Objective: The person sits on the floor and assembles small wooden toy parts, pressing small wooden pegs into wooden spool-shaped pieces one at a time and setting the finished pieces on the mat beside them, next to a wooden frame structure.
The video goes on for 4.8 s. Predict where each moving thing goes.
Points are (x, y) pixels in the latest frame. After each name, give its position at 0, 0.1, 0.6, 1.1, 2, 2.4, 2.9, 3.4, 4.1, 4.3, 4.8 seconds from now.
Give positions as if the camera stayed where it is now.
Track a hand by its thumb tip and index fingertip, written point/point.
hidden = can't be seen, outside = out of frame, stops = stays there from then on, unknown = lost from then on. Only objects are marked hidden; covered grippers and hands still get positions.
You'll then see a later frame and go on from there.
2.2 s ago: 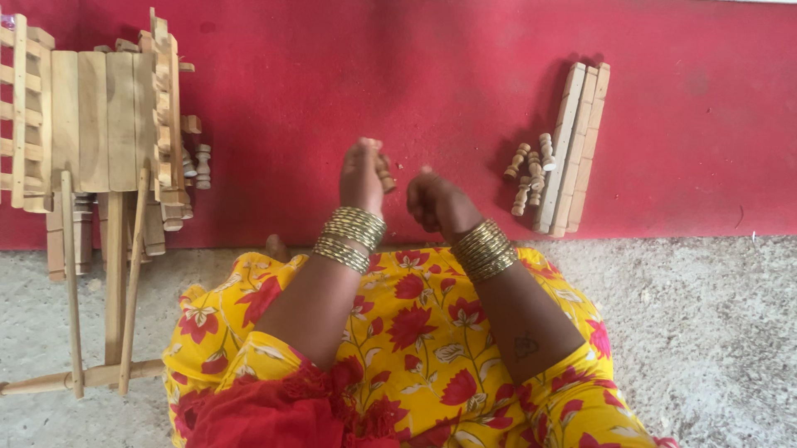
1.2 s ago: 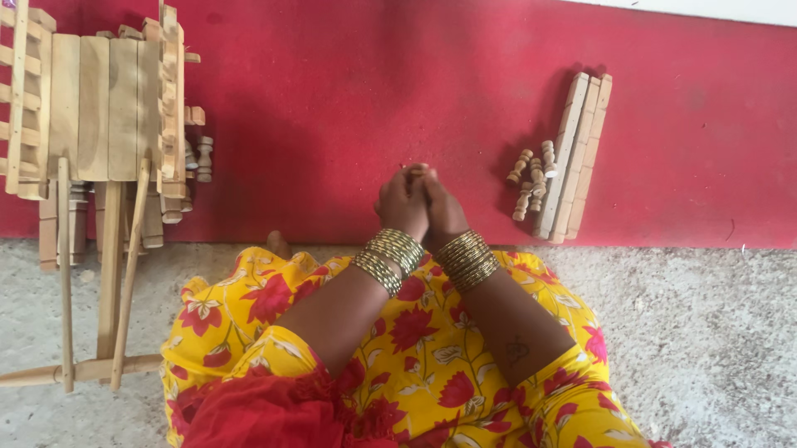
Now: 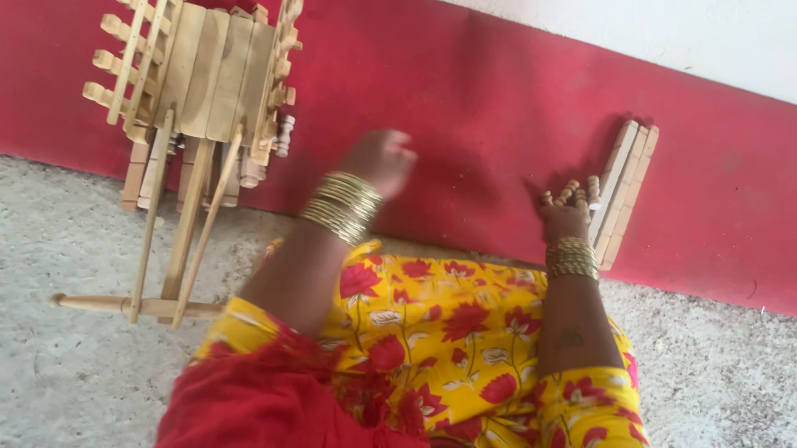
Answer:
pale turned wooden spool: (285, 136) (285, 136) (285, 125) (318, 131) (373, 140) (482, 185) (482, 184) (489, 196) stops
left hand: (407, 151)/(399, 140) (355, 141)/(343, 132) (310, 144)/(283, 119) (304, 131)/(285, 118) (368, 131)/(367, 152) (484, 188)/(481, 200) (486, 188)/(494, 200) (483, 190)/(488, 209) (502, 203)/(490, 208) (501, 201)/(492, 196) (502, 195)/(493, 194)
right hand: (547, 197)/(536, 182) (525, 206)/(519, 201) (449, 240)/(452, 233) (468, 248)/(471, 250) (386, 171)/(380, 163) (486, 219)/(486, 207) (497, 203)/(493, 192) (497, 194)/(497, 188) (507, 191)/(501, 185) stops

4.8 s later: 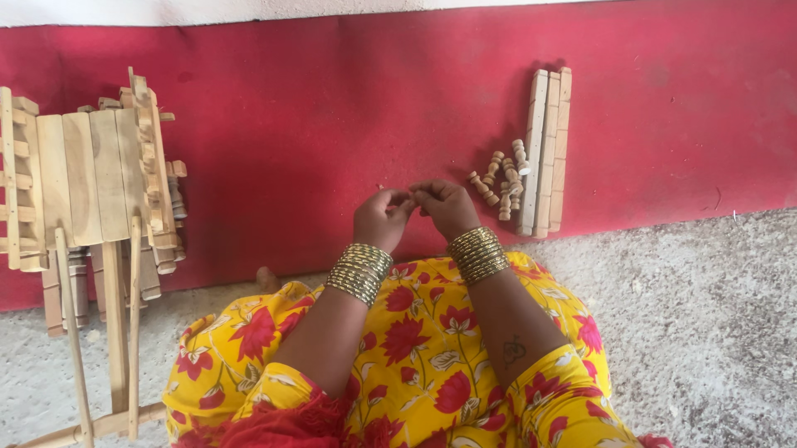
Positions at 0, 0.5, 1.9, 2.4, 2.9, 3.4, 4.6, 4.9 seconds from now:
pale turned wooden spool: (405, 203) (405, 206) (403, 193) (383, 197) (388, 196) (393, 202) (400, 200) (378, 186)
left hand: (411, 201)/(406, 201) (415, 203)/(407, 201) (403, 191)/(413, 196) (380, 189)/(392, 190) (390, 190)/(398, 200) (389, 192)/(402, 198) (389, 188)/(401, 195) (379, 175)/(390, 199)
right hand: (418, 195)/(412, 190) (420, 195)/(413, 190) (423, 185)/(420, 178) (397, 210)/(393, 203) (408, 209)/(399, 202) (408, 202)/(405, 195) (404, 196)/(402, 189) (399, 202)/(396, 197)

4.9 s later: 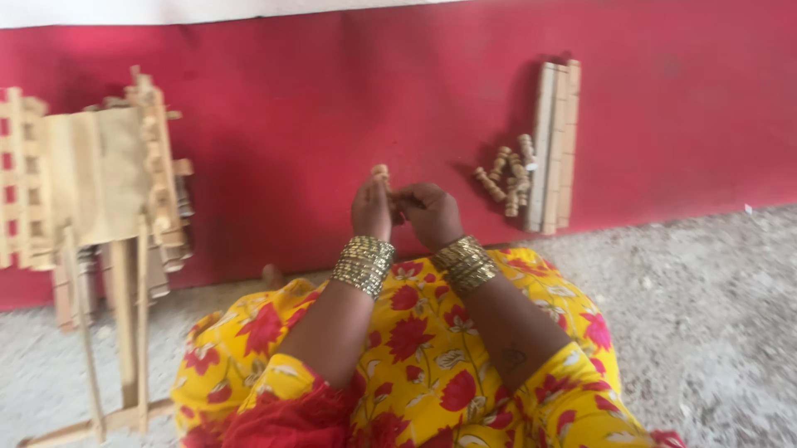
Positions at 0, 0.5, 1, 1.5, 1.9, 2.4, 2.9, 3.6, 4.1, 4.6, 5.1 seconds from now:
pale turned wooden spool: (382, 183) (409, 199) (416, 195) (401, 188) (379, 179) (403, 189) (407, 194) (409, 193) (412, 193) (389, 183) (377, 181)
left hand: (382, 171)/(394, 196) (400, 186)/(408, 182) (413, 183)/(426, 194) (389, 181)/(403, 188) (376, 175)/(391, 187) (393, 183)/(406, 187) (394, 183)/(412, 194) (401, 182)/(417, 187) (408, 181)/(418, 186) (381, 178)/(396, 175) (375, 166)/(382, 191)
right hand: (403, 199)/(400, 193) (414, 187)/(409, 185) (424, 175)/(423, 174) (408, 192)/(405, 190) (395, 201)/(394, 197) (409, 190)/(408, 188) (413, 185)/(413, 180) (419, 181)/(419, 179) (420, 180)/(421, 177) (402, 197)/(400, 193) (393, 203)/(392, 200)

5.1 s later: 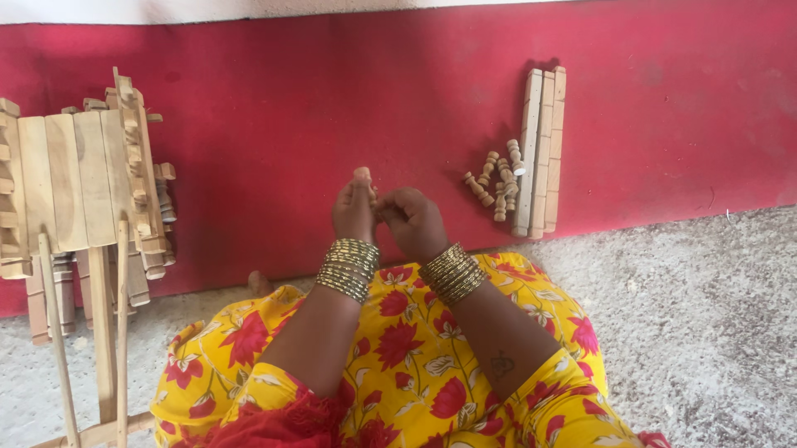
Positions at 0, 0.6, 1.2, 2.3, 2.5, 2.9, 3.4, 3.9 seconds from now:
pale turned wooden spool: (366, 187) (367, 187) (383, 191) (392, 192) (392, 191) (363, 186) (383, 190) (371, 184)
left hand: (364, 171)/(371, 196) (367, 176)/(374, 191) (378, 181)/(393, 186) (382, 186)/(396, 187) (386, 184)/(400, 186) (361, 174)/(368, 188) (370, 183)/(389, 189) (363, 183)/(388, 191)
right hand: (383, 208)/(382, 206) (381, 211)/(381, 207) (393, 199)/(394, 197) (396, 197)/(396, 193) (404, 188)/(404, 185) (377, 216)/(373, 210) (392, 202)/(391, 199) (385, 208)/(385, 203)

